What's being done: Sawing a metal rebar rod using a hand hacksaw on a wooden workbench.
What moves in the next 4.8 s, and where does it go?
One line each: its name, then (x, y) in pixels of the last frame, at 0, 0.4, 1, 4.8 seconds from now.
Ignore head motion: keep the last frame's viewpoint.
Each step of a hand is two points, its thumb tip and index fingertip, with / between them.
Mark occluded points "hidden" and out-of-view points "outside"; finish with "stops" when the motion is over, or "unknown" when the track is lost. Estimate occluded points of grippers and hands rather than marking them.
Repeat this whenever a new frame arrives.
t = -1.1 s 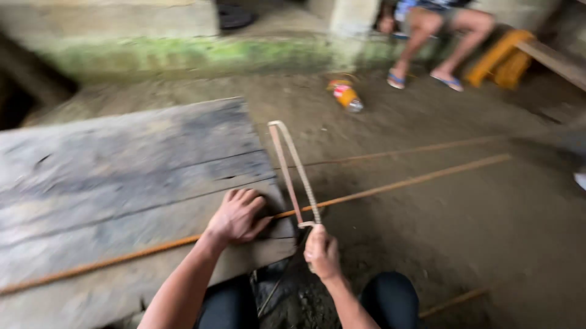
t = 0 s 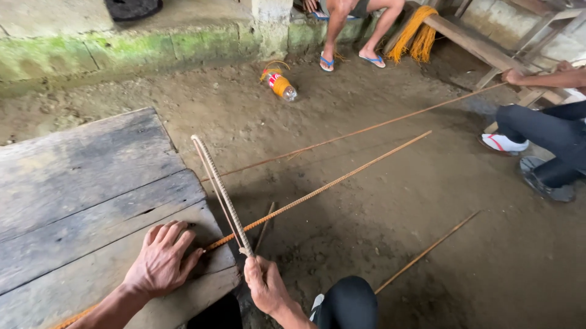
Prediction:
hacksaw with bent rebar frame: (224, 203) (224, 201) (221, 202) (235, 218)
left hand: (200, 252)/(191, 242) (200, 251)/(195, 237) (199, 251)/(191, 235) (212, 252)/(200, 224)
right hand: (249, 261)/(253, 281) (252, 262)/(255, 280) (254, 258)/(252, 288) (263, 273)/(251, 271)

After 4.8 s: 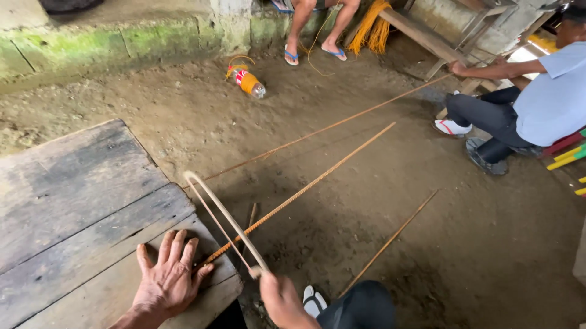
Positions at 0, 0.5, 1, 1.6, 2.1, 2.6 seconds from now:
hacksaw with bent rebar frame: (229, 228) (248, 252) (272, 282) (218, 224) (225, 230) (245, 237)
left hand: (209, 266)/(193, 239) (209, 267)/(192, 240) (211, 266)/(193, 241) (206, 267)/(184, 242) (206, 270)/(187, 248) (213, 265)/(198, 257)

